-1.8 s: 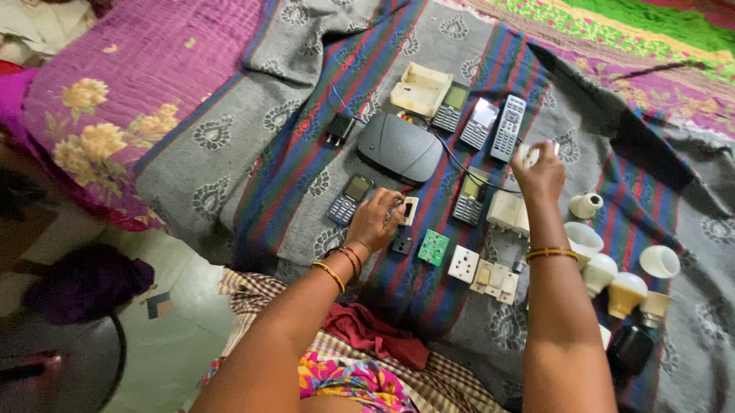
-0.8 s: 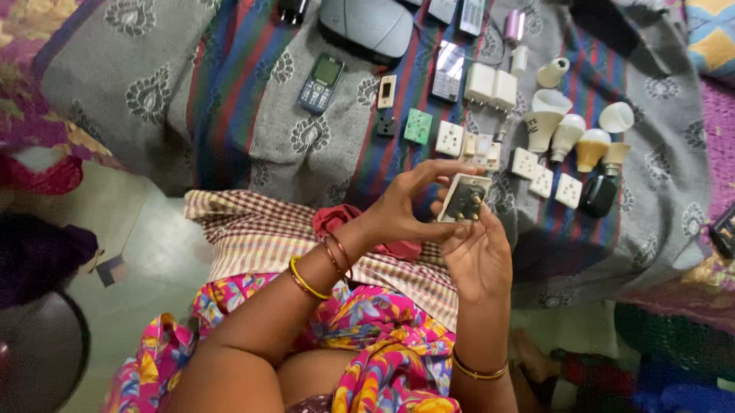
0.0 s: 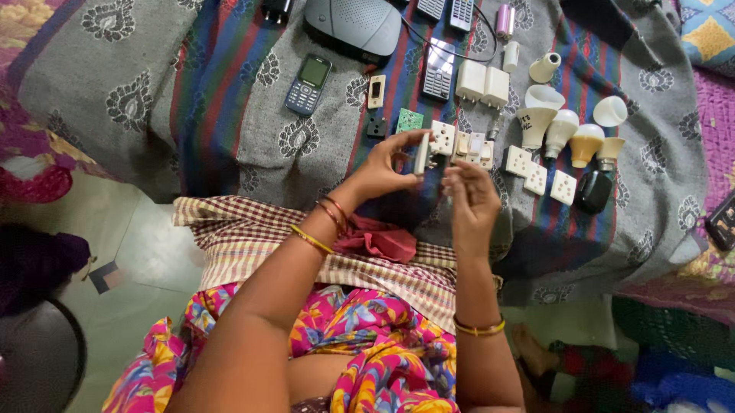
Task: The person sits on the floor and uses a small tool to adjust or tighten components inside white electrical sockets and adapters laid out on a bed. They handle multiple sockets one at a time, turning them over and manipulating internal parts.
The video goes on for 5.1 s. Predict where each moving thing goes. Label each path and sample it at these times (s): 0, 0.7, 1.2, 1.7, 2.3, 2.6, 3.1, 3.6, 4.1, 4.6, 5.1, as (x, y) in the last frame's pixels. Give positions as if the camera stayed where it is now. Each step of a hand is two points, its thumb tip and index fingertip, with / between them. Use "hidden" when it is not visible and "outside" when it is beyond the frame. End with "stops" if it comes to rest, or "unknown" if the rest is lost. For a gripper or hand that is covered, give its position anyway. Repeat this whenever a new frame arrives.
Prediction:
white square socket with dark back and brass terminals: (425, 155) (411, 164) stops
left hand: (422, 178)/(430, 130) (406, 185)/(418, 145) (410, 184)/(416, 146) (408, 186)/(417, 147) (412, 188)/(417, 148) (413, 188)/(415, 156) (413, 186)/(416, 162) (412, 183)/(415, 158) (410, 176)/(415, 158) (411, 179)/(415, 157) (412, 183)/(413, 157)
right hand: (455, 178)/(457, 162) (421, 177)/(422, 172) (421, 176)/(424, 173) (425, 176)/(427, 176) (428, 177)/(431, 174) (426, 178)/(431, 171) (427, 175)/(430, 170) (432, 177)/(431, 176) (422, 182)/(425, 173) (423, 181)/(424, 175) (426, 181)/(418, 190)

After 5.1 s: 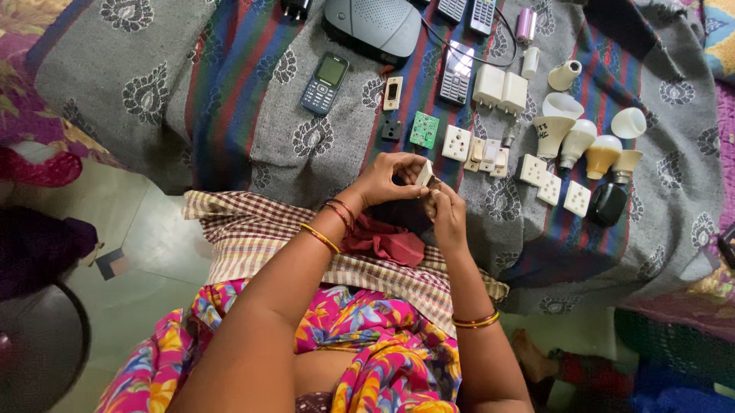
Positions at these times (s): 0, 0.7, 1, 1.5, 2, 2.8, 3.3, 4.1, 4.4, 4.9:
right hand: (438, 190)/(429, 198) (439, 188)/(429, 199) (435, 190)/(437, 193) (437, 191)/(435, 188) (437, 193)/(438, 187) (440, 190)/(447, 182) (438, 189)/(445, 182) (440, 186)/(447, 178) (438, 187)/(447, 178) (440, 186)/(452, 173)

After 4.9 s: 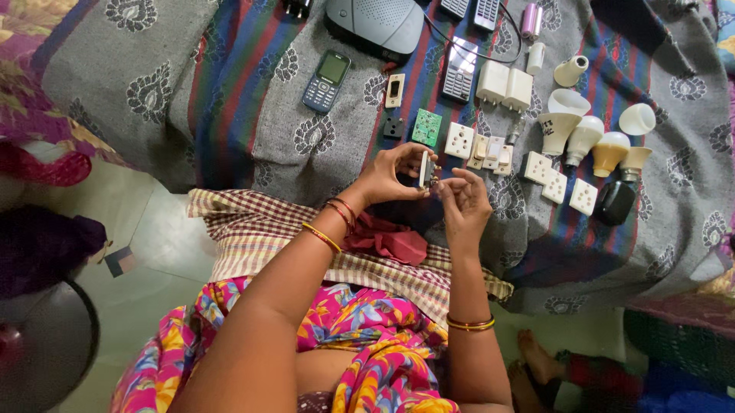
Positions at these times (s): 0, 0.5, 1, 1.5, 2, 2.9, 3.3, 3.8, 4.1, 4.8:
right hand: (442, 184)/(455, 170) (452, 190)/(468, 178) (446, 188)/(456, 181) (440, 186)/(449, 177) (441, 182)/(444, 176) (444, 182)/(448, 173) (443, 186)/(448, 176) (443, 179)/(447, 165) (448, 187)/(448, 176) (445, 185)/(445, 183)

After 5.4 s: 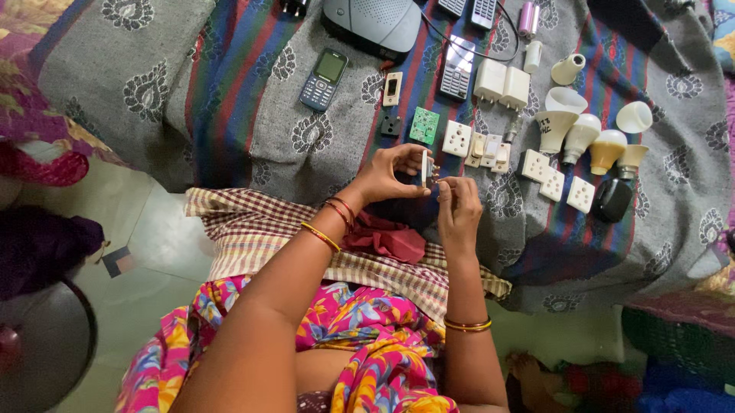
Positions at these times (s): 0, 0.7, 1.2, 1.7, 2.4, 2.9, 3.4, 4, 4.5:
white square socket with dark back and brass terminals: (426, 169) (424, 169) (425, 171) (425, 169) (426, 171) (425, 171) (426, 177) (424, 176) (436, 156)
left hand: (426, 192)/(428, 153) (424, 193)/(427, 154) (425, 193)/(427, 155) (425, 191)/(426, 156) (425, 188)/(427, 160) (424, 188)/(426, 162) (423, 198)/(430, 159) (423, 196)/(426, 163) (429, 183)/(439, 138)
right hand: (442, 184)/(444, 183) (442, 184)/(444, 182) (439, 186)/(441, 181) (440, 188)/(443, 183) (440, 188)/(440, 183) (439, 188)/(439, 181) (435, 189)/(431, 195) (442, 184)/(444, 180) (459, 181)/(453, 190)

